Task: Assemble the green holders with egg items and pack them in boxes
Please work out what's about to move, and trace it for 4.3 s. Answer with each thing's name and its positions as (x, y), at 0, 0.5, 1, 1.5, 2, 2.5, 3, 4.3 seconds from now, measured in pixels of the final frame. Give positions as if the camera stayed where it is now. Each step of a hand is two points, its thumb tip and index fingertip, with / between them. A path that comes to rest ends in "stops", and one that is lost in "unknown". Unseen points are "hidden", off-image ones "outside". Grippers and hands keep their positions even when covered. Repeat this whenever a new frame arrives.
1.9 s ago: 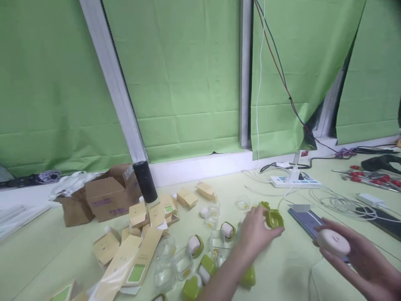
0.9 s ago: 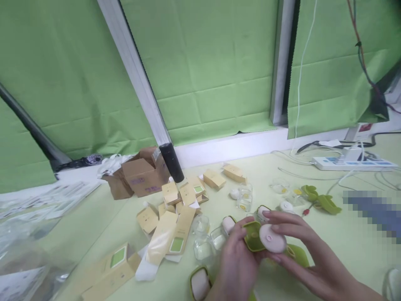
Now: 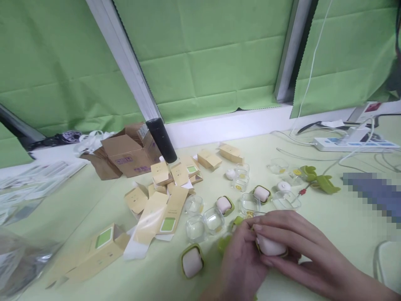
pale pink egg item: (271, 245) (277, 254) (263, 236) (267, 238) (220, 176) hidden hidden hidden
green clover holder: (260, 247) (265, 251) (260, 235) (254, 237) (212, 178) (229, 181) (225, 186) (225, 186)
white egg item: (231, 174) (231, 174) (231, 174) (231, 174) (231, 174) (231, 174) hidden (278, 250)
green holder: (326, 184) (326, 184) (326, 184) (326, 184) (329, 182) (333, 180) (226, 198) (263, 248)
left hand: (261, 234)/(265, 223) (267, 239)/(269, 232) (261, 232)/(263, 222) (294, 262)/(262, 226) (224, 181)/(217, 173) (245, 179)/(236, 169) (220, 187)/(224, 185) (268, 246)/(280, 239)
right hand: (272, 250)/(256, 232) (281, 258)/(259, 254) (282, 246)/(263, 220) (285, 243)/(277, 237) (285, 159)/(278, 160) (336, 187)/(321, 172) (231, 171)/(228, 176) (274, 256)/(256, 240)

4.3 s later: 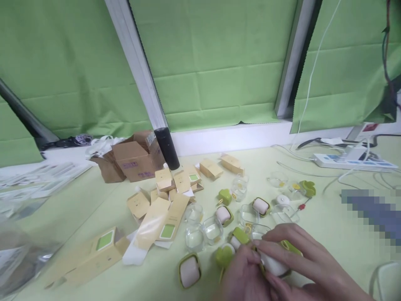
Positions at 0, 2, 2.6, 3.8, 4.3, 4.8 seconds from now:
white egg item: (274, 262) hidden (292, 291) (281, 283) (272, 279) (332, 222)
green holder: (260, 258) (272, 264) (272, 262) (263, 276) (260, 266) (321, 218)
left hand: (264, 255)/(277, 250) (285, 293)/(285, 266) (280, 294)/(278, 263) outside/(280, 268) outside/(270, 251) unknown

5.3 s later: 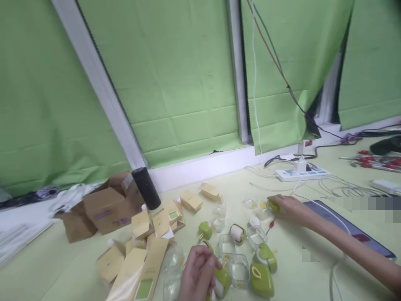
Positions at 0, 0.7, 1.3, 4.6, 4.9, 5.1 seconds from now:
white egg item: (254, 222) (251, 218) (247, 215) hidden (293, 259) hidden
green holder: (274, 205) (208, 249) (224, 271) hidden (286, 259) hidden
green holder with pink egg: outside outside outside outside outside (193, 284)
green holder with white egg: (221, 282) (221, 282) (221, 282) (221, 282) (221, 282) (220, 259)
green heart holder with egg: outside outside outside outside outside (212, 283)
left hand: (211, 251)/(209, 254) (201, 241)/(205, 231) (211, 260)/(226, 255) outside outside/(214, 294) outside/(222, 270)
right hand: (279, 210)/(269, 199) (257, 226)/(241, 219) (249, 226)/(240, 216) unknown

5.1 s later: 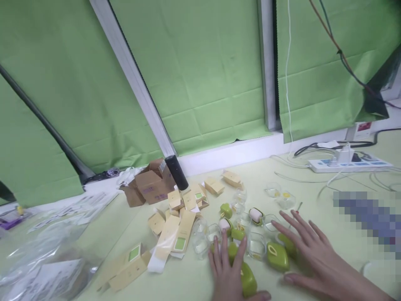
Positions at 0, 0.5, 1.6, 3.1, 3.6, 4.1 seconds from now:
green holder: (287, 242) hidden (286, 209) (286, 209) hidden hidden
green avocado holder with egg: (277, 256) (273, 232) (272, 214) (272, 214) (272, 214) hidden
tan box with green label: (175, 234) (175, 234) (176, 233) (234, 232) (244, 242) hidden
tan box with green label: (232, 179) (232, 179) (232, 179) (232, 179) (232, 179) (225, 169)
left hand: (254, 290)/(240, 243) (263, 223)/(244, 204) (162, 237)/(164, 226) (230, 225)/(236, 224) (246, 252)/(239, 230) (208, 216)/(219, 209)
right hand: (286, 271)/(275, 225) (265, 230)/(258, 212) (243, 253)/(230, 241) (255, 259)/(248, 263) (240, 187)/(236, 181) (228, 176)/(225, 167)

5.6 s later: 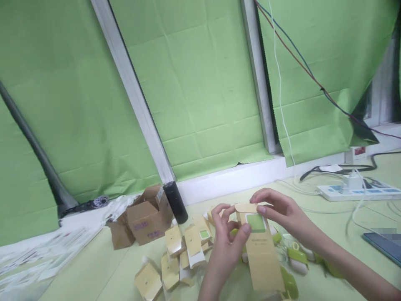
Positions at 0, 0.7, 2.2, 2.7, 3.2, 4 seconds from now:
tan box with green label: (261, 249) (260, 256) (305, 234) (320, 286) stops
tan box with green label: (217, 220) (217, 220) (217, 220) (220, 217) (213, 194) (244, 215)
left hand: (246, 221)/(231, 206) (250, 228)/(240, 204) (317, 291)/(257, 223) (221, 210)/(215, 207) (214, 196)/(217, 196) (231, 214)/(242, 202)
right hand: (256, 206)/(254, 208) (255, 209)/(255, 213) (298, 240)/(287, 216) outside/(315, 242) unknown

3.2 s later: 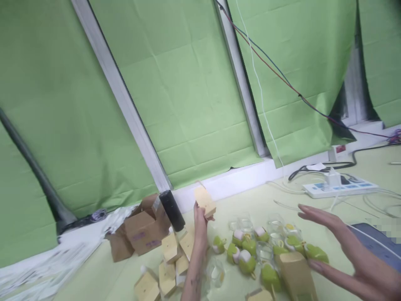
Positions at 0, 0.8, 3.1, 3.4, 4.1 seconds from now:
tan box with green label: (205, 201) (223, 219) (315, 279) stops
tan box with green label: (187, 242) (187, 242) (197, 242) (204, 225) (230, 213)
left hand: (205, 202)/(209, 202) (213, 219)/(226, 207) (208, 237)/(201, 226) (200, 227)/(194, 208) (239, 226)/(214, 206)

